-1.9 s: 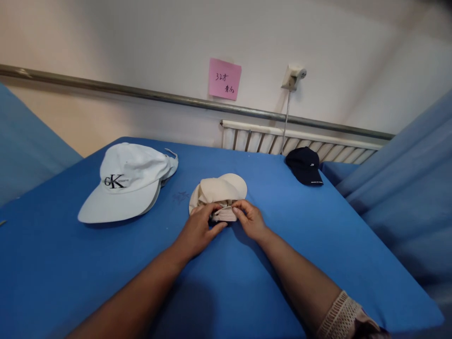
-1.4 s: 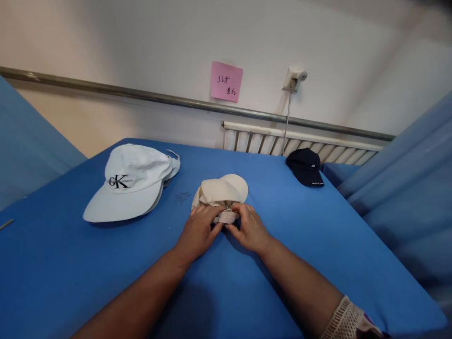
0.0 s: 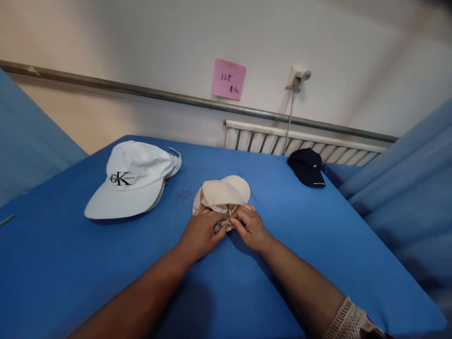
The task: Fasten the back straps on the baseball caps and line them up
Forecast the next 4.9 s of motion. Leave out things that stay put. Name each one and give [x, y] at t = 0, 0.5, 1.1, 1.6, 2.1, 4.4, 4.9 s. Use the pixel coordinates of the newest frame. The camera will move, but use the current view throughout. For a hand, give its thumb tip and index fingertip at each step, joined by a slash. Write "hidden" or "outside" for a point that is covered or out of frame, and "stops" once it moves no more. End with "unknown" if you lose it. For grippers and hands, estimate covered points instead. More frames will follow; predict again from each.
left hand: [226, 226]/[230, 222] [228, 222]/[229, 228] [221, 221]/[224, 222] [223, 223]/[228, 227] [231, 226]/[233, 233] [237, 230]/[238, 227] [235, 230]/[237, 225]
right hand: [231, 219]/[232, 225] [230, 224]/[232, 227] [230, 220]/[240, 212] [239, 211]/[244, 227] unknown

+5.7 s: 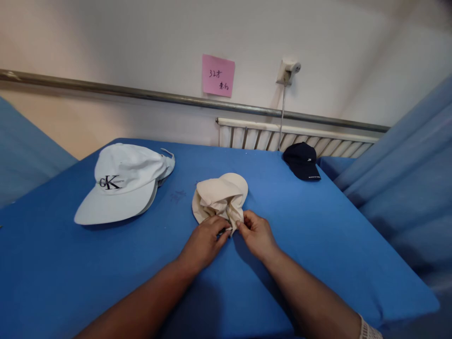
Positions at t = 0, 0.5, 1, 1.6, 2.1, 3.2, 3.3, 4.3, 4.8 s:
left hand: [230, 231]/[233, 230] [230, 230]/[232, 227] [235, 232]/[236, 225] [227, 225]/[231, 215] [224, 223]/[228, 218] [222, 220]/[221, 213] [221, 220]/[220, 213] [220, 225]/[224, 216] [214, 228]/[218, 230]
right hand: [237, 222]/[235, 224] [238, 222]/[237, 225] [236, 219]/[242, 216] [235, 226]/[233, 213] [232, 231]/[235, 223] [230, 219]/[223, 214] [230, 218]/[224, 215] [233, 227]/[227, 223] [235, 225]/[235, 223]

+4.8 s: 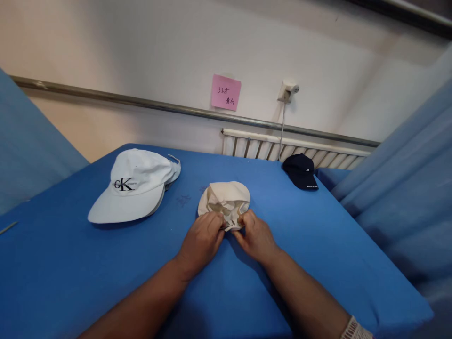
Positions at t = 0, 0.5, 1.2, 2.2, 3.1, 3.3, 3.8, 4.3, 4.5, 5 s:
beige baseball cap: [225, 202] [229, 203] [231, 211] [234, 212] [232, 213] [232, 213] [231, 214] [236, 211] [236, 211] [236, 216]
left hand: [220, 229]/[225, 231] [217, 229]/[221, 226] [226, 229]/[224, 231] [224, 224]/[223, 222] [213, 212]/[210, 216] [213, 212]/[211, 216] [210, 209]/[208, 214] [219, 216]/[218, 221] [220, 217]/[219, 222] [224, 219]/[222, 220]
right hand: [239, 228]/[240, 226] [241, 227]/[244, 225] [249, 237]/[251, 239] [243, 227]/[249, 236] [252, 217]/[254, 222] [249, 218]/[253, 223] [256, 219]/[258, 223] [245, 223]/[248, 218] [248, 220]/[248, 222] [249, 221]/[250, 227]

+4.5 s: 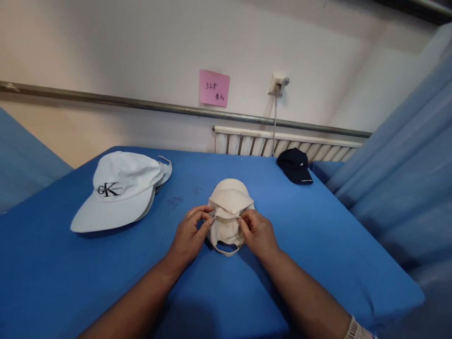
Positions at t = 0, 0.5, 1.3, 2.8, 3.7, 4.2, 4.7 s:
beige baseball cap: [229, 212] [229, 217] [215, 215] [221, 213] [216, 213] stops
left hand: [212, 219]/[211, 224] [216, 221]/[214, 223] [187, 205]/[187, 208] [193, 213]/[188, 211] [182, 214]/[176, 216] [179, 210]/[175, 212] [190, 209]/[189, 204]
right hand: [241, 220]/[241, 222] [242, 221]/[244, 227] [253, 205]/[253, 206] [242, 216]/[236, 212] [250, 212]/[246, 210] [251, 212]/[248, 209] [254, 206]/[256, 201]

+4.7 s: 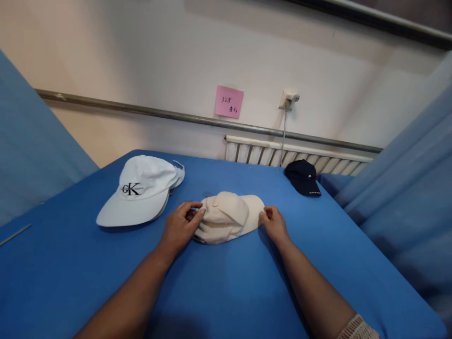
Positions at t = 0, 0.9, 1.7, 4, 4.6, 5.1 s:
beige baseball cap: [227, 217] [232, 207] [232, 206] [338, 218] stops
white CK baseball cap: [140, 190] [140, 190] [140, 190] [140, 190] [140, 190] [172, 183]
left hand: [204, 211]/[202, 207] [209, 216]/[204, 215] [209, 204]/[202, 201] [215, 213]/[214, 211] unknown
right hand: [262, 213]/[264, 209] [262, 220]/[265, 222] [258, 224]/[260, 222] [297, 231]/[302, 222] [242, 231]/[238, 225] [241, 233]/[236, 229]

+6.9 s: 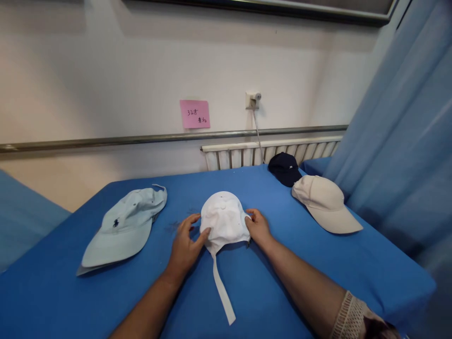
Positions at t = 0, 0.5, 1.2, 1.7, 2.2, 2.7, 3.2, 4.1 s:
white CK baseball cap: [225, 221] [223, 218] [219, 214] [218, 214] [214, 217] stops
left hand: [206, 228]/[200, 217] [204, 220]/[203, 224] [208, 245]/[210, 244] [219, 273]/[225, 264] [221, 272]/[224, 265] [222, 268]/[221, 269] [218, 263]/[217, 267] [221, 266]/[219, 270]
right hand: [246, 218]/[245, 213] [241, 221]/[238, 217] [233, 240]/[237, 242] [236, 240]/[238, 243] [232, 239]/[233, 238] [233, 254]/[226, 249] [230, 257]/[226, 249] [226, 259]/[226, 247]

